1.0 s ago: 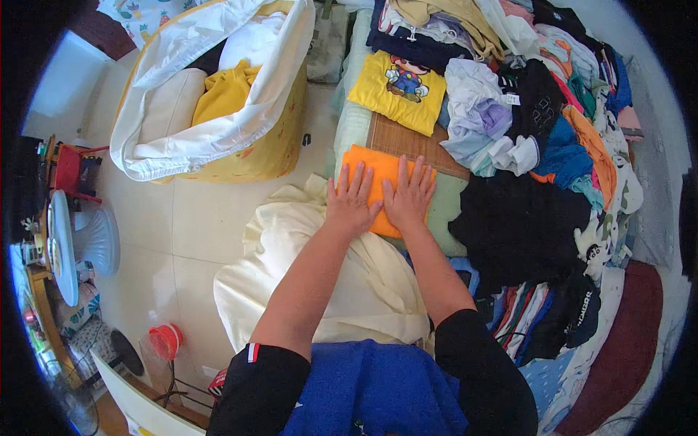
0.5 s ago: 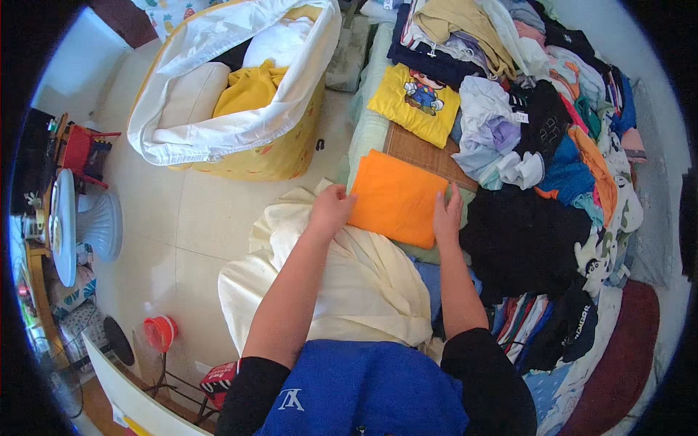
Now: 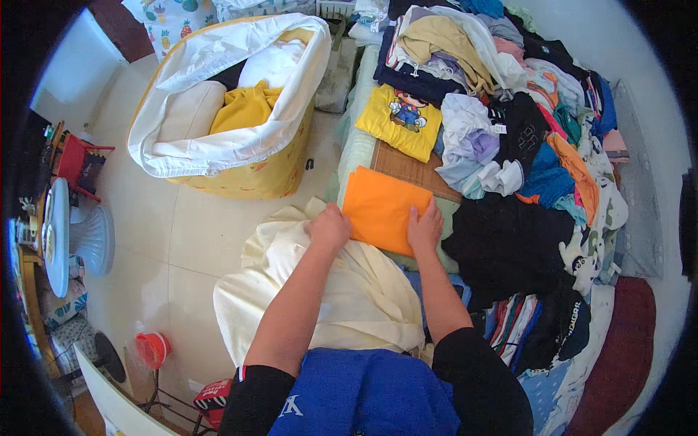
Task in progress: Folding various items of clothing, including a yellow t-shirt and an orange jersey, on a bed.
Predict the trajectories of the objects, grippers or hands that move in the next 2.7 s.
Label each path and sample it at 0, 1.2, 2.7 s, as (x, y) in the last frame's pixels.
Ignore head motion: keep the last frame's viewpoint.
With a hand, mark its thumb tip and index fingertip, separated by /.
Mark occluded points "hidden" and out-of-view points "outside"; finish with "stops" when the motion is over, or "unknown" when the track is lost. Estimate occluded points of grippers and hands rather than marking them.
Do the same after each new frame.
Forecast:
folded orange jersey: (386, 210) (412, 105) (410, 119)
left hand: (342, 217)/(334, 215) (337, 184)/(327, 167) (367, 208)/(351, 189)
right hand: (413, 210)/(435, 199) (439, 124)/(442, 109) (380, 133)/(393, 107)

